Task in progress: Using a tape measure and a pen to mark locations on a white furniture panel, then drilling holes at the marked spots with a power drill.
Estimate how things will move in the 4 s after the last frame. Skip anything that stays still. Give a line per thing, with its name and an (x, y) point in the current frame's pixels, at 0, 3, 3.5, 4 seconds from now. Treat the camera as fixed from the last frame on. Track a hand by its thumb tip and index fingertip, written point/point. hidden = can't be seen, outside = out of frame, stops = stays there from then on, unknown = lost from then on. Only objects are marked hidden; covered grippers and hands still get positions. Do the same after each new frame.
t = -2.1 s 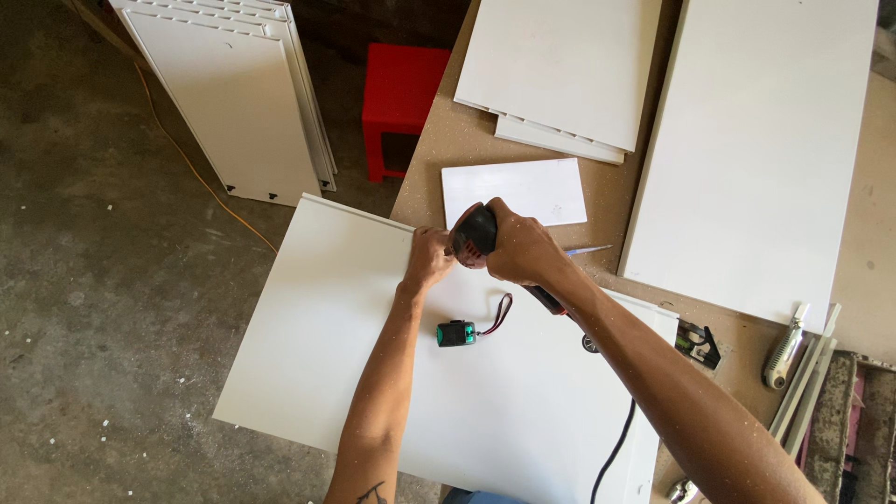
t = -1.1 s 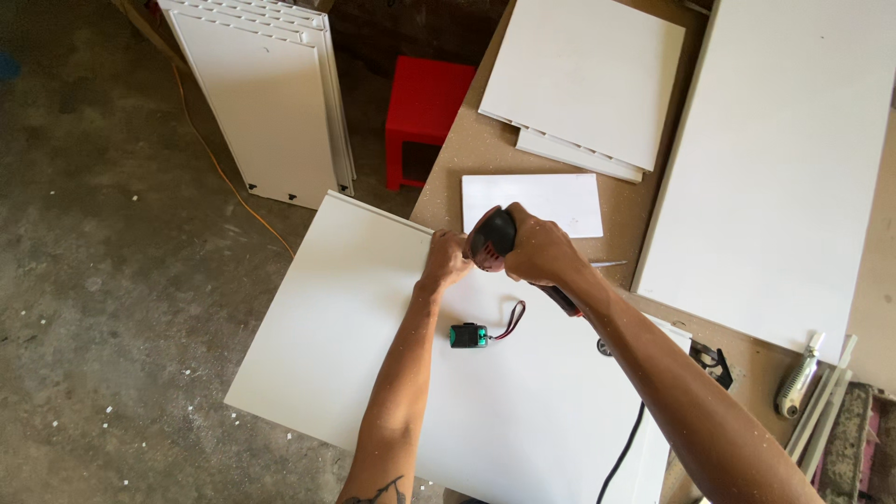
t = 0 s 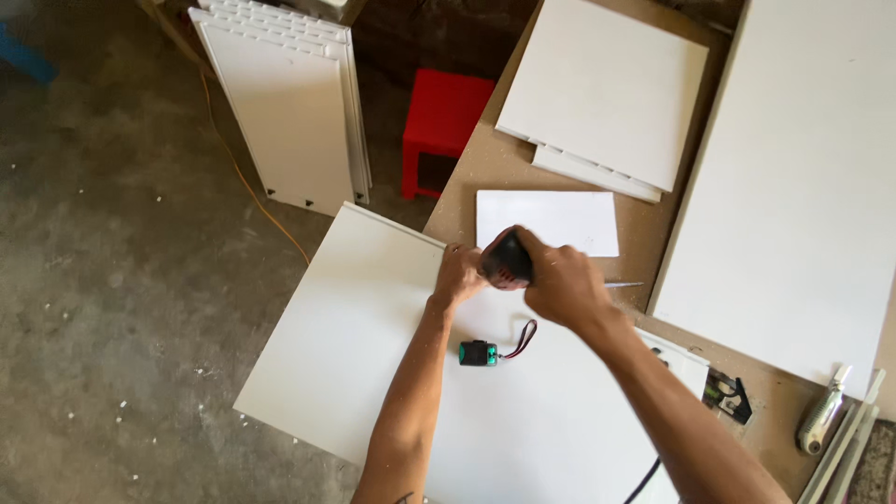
red and black corded power drill: (511, 262) (640, 391) stops
left hand: (497, 282)/(489, 277) (543, 359)/(541, 315) (501, 292)/(502, 266) (504, 287)/(506, 273)
right hand: (540, 293)/(522, 238) outside (743, 389)/(740, 381) (608, 294)/(610, 291)

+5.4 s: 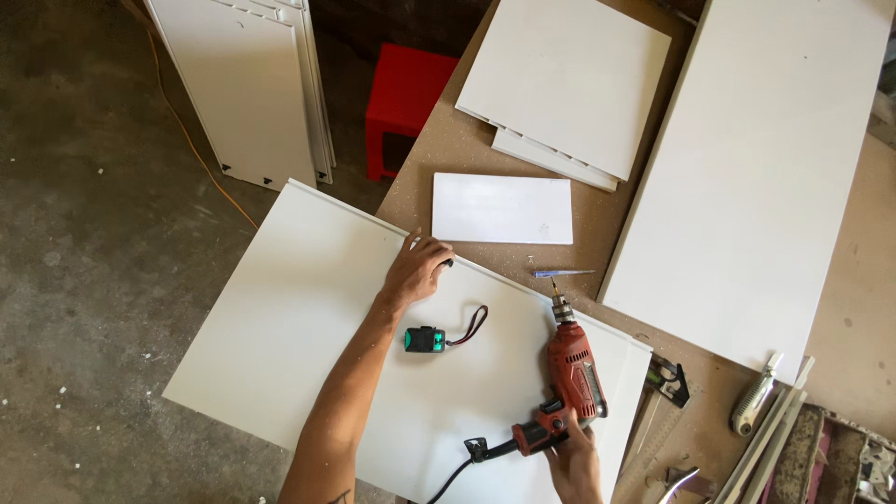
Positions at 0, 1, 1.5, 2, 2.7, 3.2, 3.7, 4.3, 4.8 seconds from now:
red and black corded power drill: (574, 372) (532, 297) (496, 262) (483, 257) (475, 252) (468, 252) (470, 249) (469, 253) (492, 255)
right hand: (574, 416)/(568, 414) (529, 349)/(552, 297) (504, 317)/(521, 251) (498, 307)/(503, 244) (496, 308)/(489, 243) (491, 306)/(481, 246) (490, 302)/(485, 239) (487, 290)/(486, 237) (509, 304)/(500, 225)

